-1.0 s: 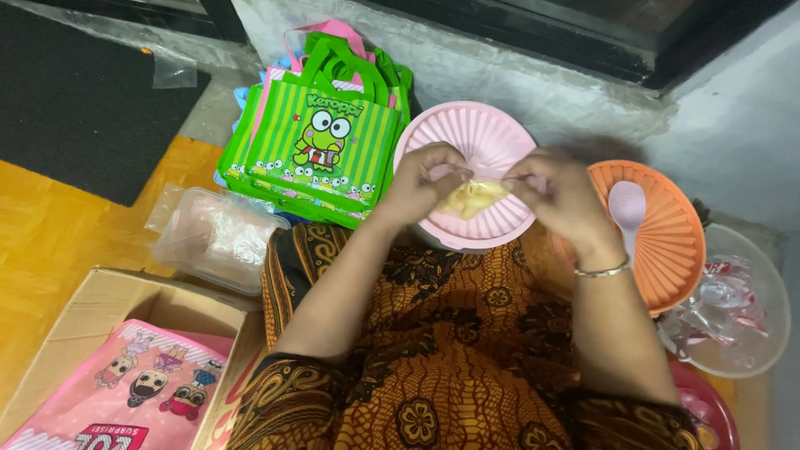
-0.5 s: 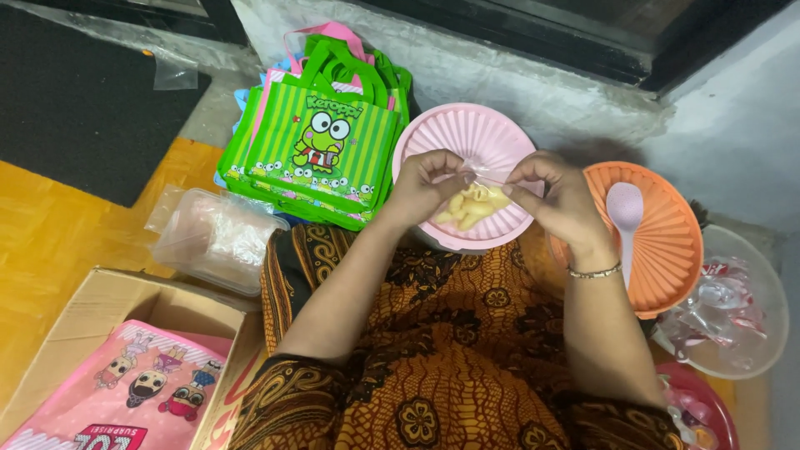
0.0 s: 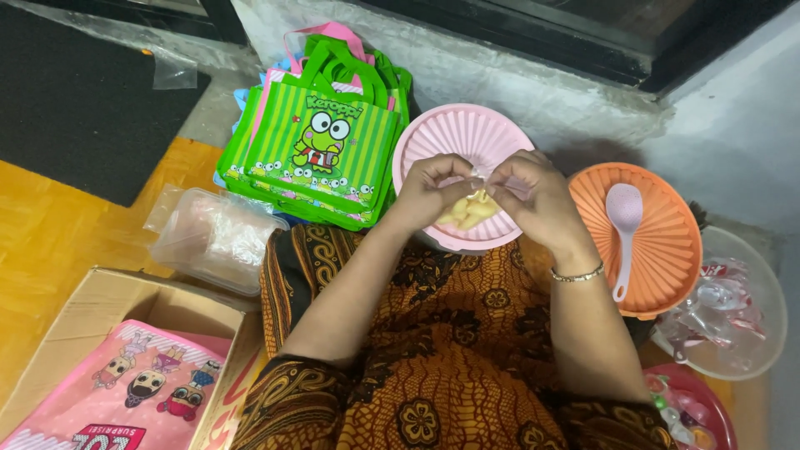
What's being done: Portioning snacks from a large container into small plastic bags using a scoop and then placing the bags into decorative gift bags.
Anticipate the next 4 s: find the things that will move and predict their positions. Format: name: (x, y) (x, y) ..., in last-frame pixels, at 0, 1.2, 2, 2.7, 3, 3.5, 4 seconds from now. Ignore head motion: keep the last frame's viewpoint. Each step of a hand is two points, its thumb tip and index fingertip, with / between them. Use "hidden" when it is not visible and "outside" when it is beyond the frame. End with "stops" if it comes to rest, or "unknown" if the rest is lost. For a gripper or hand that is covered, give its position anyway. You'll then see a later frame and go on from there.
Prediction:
small clear bag of yellow snacks: (471, 206) (471, 210) (475, 199) (480, 200) (482, 203) (482, 219) (476, 219)
left hand: (479, 187)/(479, 179) (478, 193)/(476, 177) (475, 182)/(477, 172) (486, 187)/(484, 175) (488, 179)/(483, 171) (477, 174)/(484, 180) (451, 173)/(463, 181)
right hand: (490, 191)/(492, 184) (468, 176)/(470, 177) (501, 188)/(502, 182) (516, 189)/(520, 189) (517, 184)/(518, 188) (502, 174)/(500, 180) (528, 170)/(507, 184)

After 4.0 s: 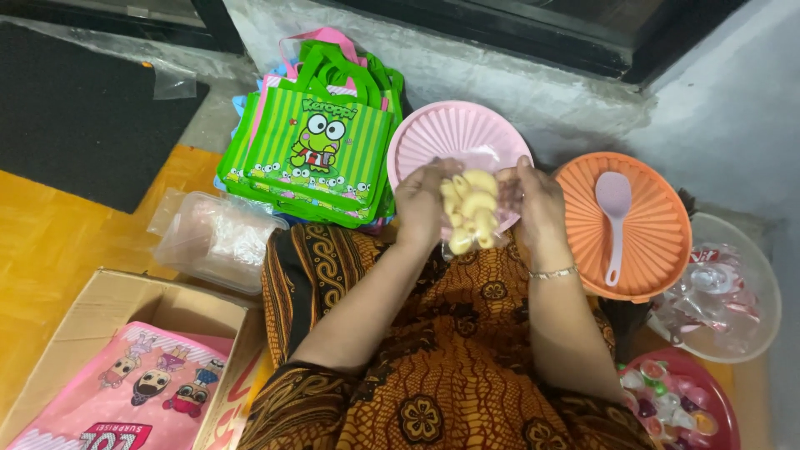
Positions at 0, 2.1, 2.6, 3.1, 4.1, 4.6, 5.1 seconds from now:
small clear bag of yellow snacks: (470, 209) (434, 141) stops
bunch of empty clear plastic bags: (236, 241) (236, 241) (236, 241) (236, 241) (236, 241) (238, 238) (261, 203)
left hand: (444, 165)/(456, 172) (350, 174)/(348, 158) (281, 190)/(286, 192) (226, 220)/(211, 222) (261, 224)/(226, 212) (226, 205)/(224, 207) (254, 191)/(253, 179)

